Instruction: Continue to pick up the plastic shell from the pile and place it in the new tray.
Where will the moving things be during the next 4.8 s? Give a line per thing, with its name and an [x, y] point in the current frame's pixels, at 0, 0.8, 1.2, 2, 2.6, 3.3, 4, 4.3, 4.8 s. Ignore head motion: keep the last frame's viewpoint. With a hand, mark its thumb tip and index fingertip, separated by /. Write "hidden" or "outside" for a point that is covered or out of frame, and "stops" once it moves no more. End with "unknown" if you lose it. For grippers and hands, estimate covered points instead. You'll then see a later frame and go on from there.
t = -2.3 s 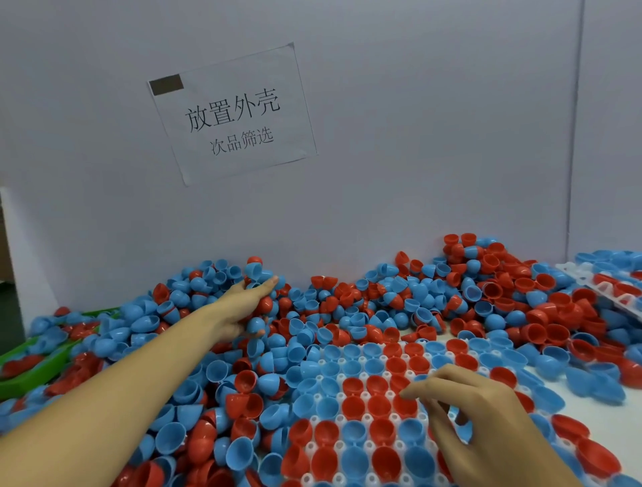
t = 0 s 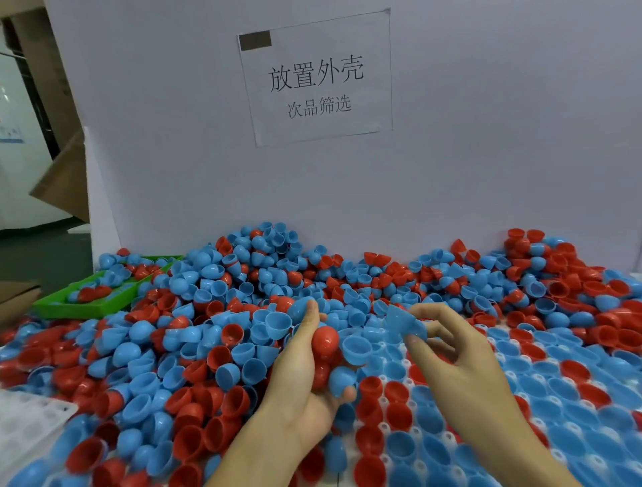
handful of red and blue shells: [330, 359] [325, 356] [326, 360] [329, 362] [343, 367] [344, 373] [331, 363] [337, 366] [338, 368]
pair of blue plastic shells: [403, 323] [525, 345] [626, 400] outside outside stops
blue plastic shell: [355, 349] [350, 343] [350, 347] [354, 352] [370, 357] [367, 374] [575, 399] outside outside
left hand: [325, 297]/[351, 310] [321, 299]/[336, 321] [324, 302]/[337, 322] [328, 302]/[341, 325] [341, 306]/[354, 327] [350, 311]/[359, 322] [332, 303]/[344, 323] [338, 302]/[347, 320] [340, 304]/[349, 321]
right hand: [402, 329]/[401, 325] [550, 333]/[519, 337] [639, 425]/[609, 383] outside [513, 411]/[488, 400] [372, 365]/[362, 345] [559, 380]/[557, 373] outside outside

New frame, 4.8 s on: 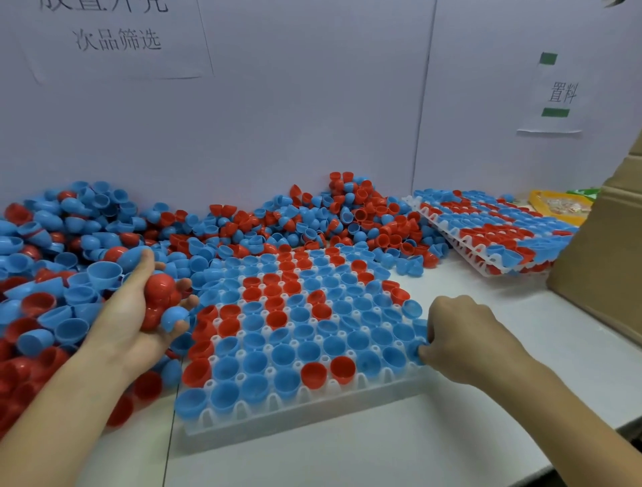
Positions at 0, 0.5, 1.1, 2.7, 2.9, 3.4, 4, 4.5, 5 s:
blue plastic shell: [418, 351] [418, 352] [439, 345] stops
right hand: [416, 346]/[426, 334] [408, 342]/[425, 328] [417, 260]/[417, 265] unknown

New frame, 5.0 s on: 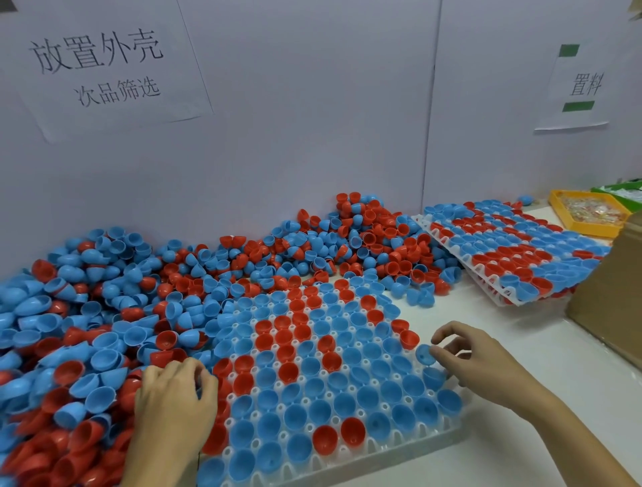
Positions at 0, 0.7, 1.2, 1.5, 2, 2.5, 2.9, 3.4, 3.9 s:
white tray filled with red and blue shells: [317, 372] [317, 372] [319, 370] [324, 370] [359, 373] stops
left hand: [203, 368]/[208, 382] [209, 355]/[205, 382] [186, 402]/[184, 433] [202, 401]/[209, 415] [228, 382]/[233, 388] [244, 317]/[245, 313] [249, 308]/[252, 310] [245, 305]/[253, 306] [255, 312]/[259, 305]
right hand: [426, 347]/[429, 344] [429, 337]/[427, 360] [421, 331]/[416, 347] [422, 330]/[419, 347] [459, 325]/[448, 348] [459, 326]/[447, 352] [457, 329]/[446, 355] [455, 329]/[445, 354] [455, 327]/[444, 349]

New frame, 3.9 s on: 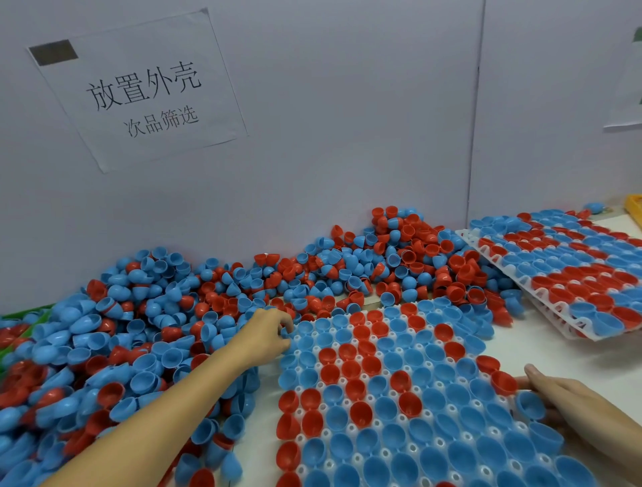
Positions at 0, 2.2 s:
right hand: [514, 366]/[500, 389] [531, 366]/[510, 392]

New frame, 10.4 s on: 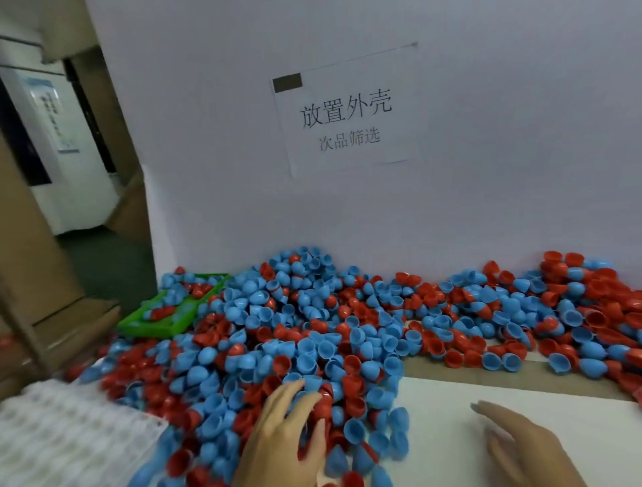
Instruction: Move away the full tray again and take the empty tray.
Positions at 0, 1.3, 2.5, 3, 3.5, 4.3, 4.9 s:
empty white perforated tray: [70, 442] outside [221, 363] [441, 385] [545, 465] [538, 467] [528, 452]

